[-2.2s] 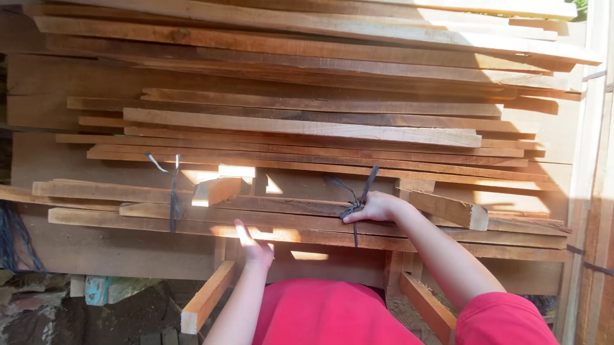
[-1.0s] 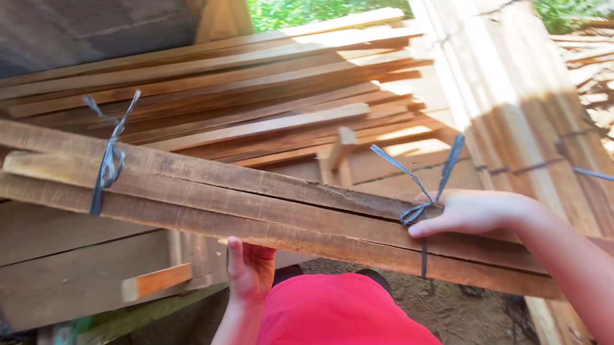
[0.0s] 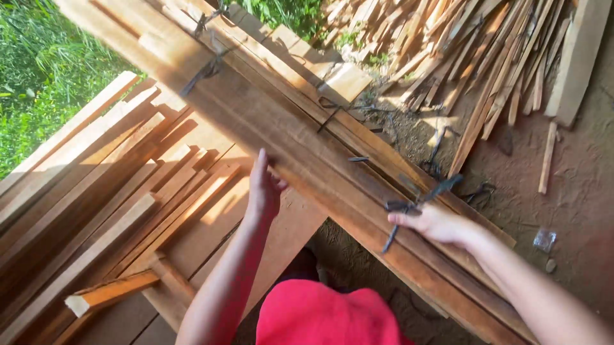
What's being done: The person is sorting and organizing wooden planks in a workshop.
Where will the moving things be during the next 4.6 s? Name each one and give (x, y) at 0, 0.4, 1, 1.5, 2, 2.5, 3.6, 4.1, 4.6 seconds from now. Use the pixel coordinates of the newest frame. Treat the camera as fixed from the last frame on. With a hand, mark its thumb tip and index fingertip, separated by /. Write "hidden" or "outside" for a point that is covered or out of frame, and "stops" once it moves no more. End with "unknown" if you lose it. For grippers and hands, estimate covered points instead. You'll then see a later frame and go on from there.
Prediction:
tied bundle of wooden planks: (312, 177) (326, 130) (332, 116) (331, 120) (373, 158) stops
left hand: (266, 154)/(272, 153) (284, 77)/(280, 96) (308, 88)/(283, 62) (274, 98)/(255, 81) (184, 225)/(177, 220) outside outside outside outside
right hand: (392, 221)/(398, 226) (380, 157)/(391, 174) (354, 183)/(379, 134) (353, 174)/(371, 130) (332, 178)/(343, 136) (222, 287)/(213, 254) outside/(128, 339) outside (68, 329)/(87, 299)

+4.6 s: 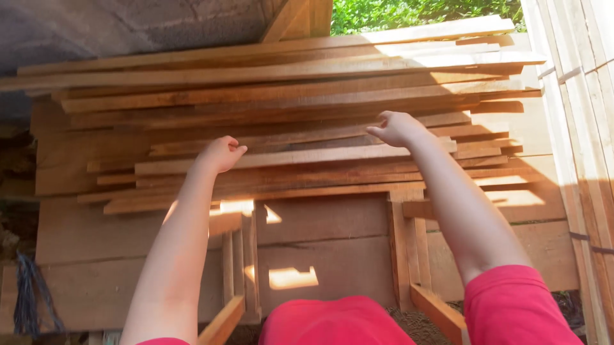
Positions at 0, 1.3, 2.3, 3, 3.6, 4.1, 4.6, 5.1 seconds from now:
long pale wooden plank: (273, 72) (292, 130) (270, 148) stops
light brown wooden plank: (302, 107) (302, 107) (295, 113) (307, 133) (332, 236) (332, 222) (315, 227) (319, 232)
left hand: (243, 150)/(235, 148) (256, 124)/(252, 121) (266, 125)/(249, 112) (252, 145)/(253, 132) (283, 262)/(272, 250) (279, 239)/(275, 228) (289, 240)/(280, 229) (295, 244)/(281, 230)
right hand: (370, 131)/(382, 121) (345, 124)/(353, 114) (331, 114)/(346, 98) (346, 139)/(356, 121) (377, 254)/(383, 234) (356, 237)/(359, 226) (351, 234)/(358, 228) (353, 244)/(353, 228)

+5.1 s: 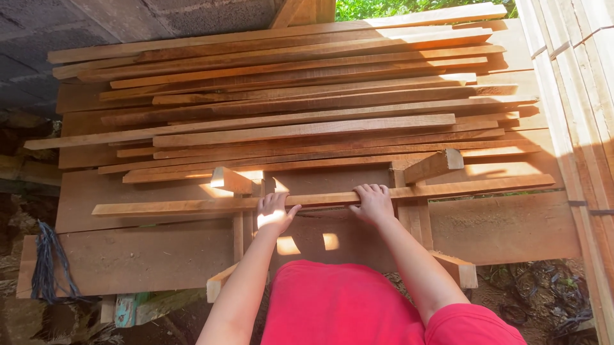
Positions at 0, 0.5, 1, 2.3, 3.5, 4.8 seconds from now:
light brown wooden plank: (324, 199) (324, 215) (324, 230) (323, 255) stops
left hand: (301, 205)/(288, 196) (297, 223)/(287, 210) (295, 238)/(286, 223) (297, 249)/(289, 247) (302, 249)/(292, 246) (300, 239)/(291, 240)
right hand: (356, 207)/(357, 192) (348, 217)/(354, 205) (347, 234)/(355, 221) (350, 257)/(351, 243) (350, 255)/(352, 242) (348, 238)/(353, 227)

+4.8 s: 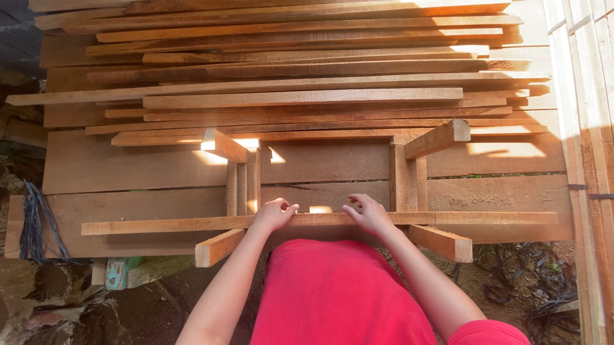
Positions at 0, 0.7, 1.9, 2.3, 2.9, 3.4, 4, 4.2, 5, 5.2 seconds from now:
orange-brown wooden plank with dark patch: (307, 26) (307, 26) (306, 25) (310, 45) (311, 56) (307, 66) (323, 145) (322, 151) (316, 165) (315, 165)
left hand: (296, 208)/(288, 209) (290, 86)/(285, 86) (275, 44)/(265, 22) (278, 44)/(266, 24) (289, 64)/(271, 51) (276, 65)/(271, 61) (282, 155)/(272, 154) (292, 159)/(280, 158) (290, 170)/(286, 159) (295, 173)/(285, 158)
right hand: (346, 209)/(350, 199) (340, 78)/(344, 73) (341, 39)/(355, 13) (341, 44)/(351, 18) (334, 55)/(349, 46) (339, 64)/(351, 56) (359, 148)/(367, 137) (357, 159)/(361, 145) (343, 172)/(344, 159) (339, 170)/(344, 157)

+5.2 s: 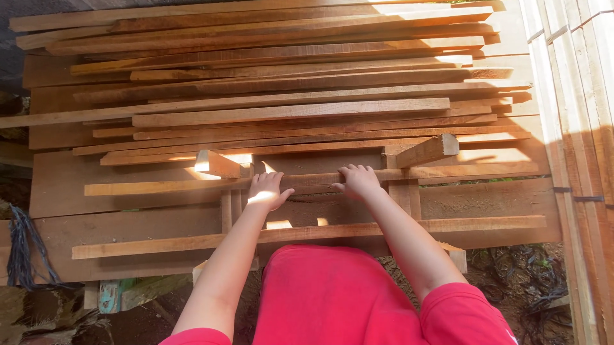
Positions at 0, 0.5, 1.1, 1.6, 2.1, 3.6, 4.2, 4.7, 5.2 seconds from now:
orange-brown wooden plank with dark patch: (312, 180) (316, 200) (321, 218) (320, 225) (321, 222) (316, 219) (316, 222) stops
left hand: (292, 190)/(281, 175) (295, 209)/(284, 194) (297, 225)/(287, 211) (295, 229)/(286, 219) (291, 228)/(282, 220) (298, 236)/(283, 211) (299, 237)/(282, 218) (299, 234)/(284, 218) (289, 245)/(283, 215)
right hand: (336, 186)/(341, 172) (337, 202)/(343, 191) (340, 220)/(345, 208) (341, 227)/(345, 216) (343, 228)/(348, 216) (342, 224)/(348, 209) (340, 226)/(344, 214) (339, 249)/(342, 216) (344, 243)/(343, 214)

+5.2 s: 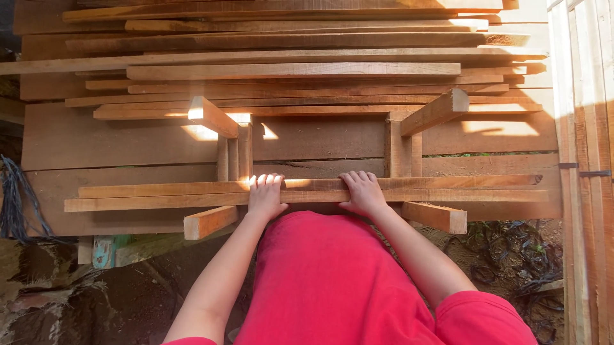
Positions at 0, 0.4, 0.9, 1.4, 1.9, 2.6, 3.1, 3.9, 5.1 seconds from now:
dark brown wooden plank: (296, 40) (296, 40) (296, 40) (296, 40) (296, 40) (301, 51) (309, 46) (323, 123) (309, 152)
left hand: (286, 206)/(281, 176) (285, 204)/(280, 177) (294, 169)/(281, 180) (299, 86)/(299, 87) (273, 52)/(266, 48) (276, 38)/(260, 21) (268, 27)/(256, 34) (273, 127)/(269, 116) (293, 148)/(278, 142)
right hand: (341, 206)/(342, 176) (336, 204)/(342, 176) (329, 171)/(345, 179) (334, 76)/(341, 67) (341, 45)/(348, 40) (345, 38)/(355, 19) (351, 20)/(358, 12) (374, 125)/(378, 111) (320, 143)/(325, 141)

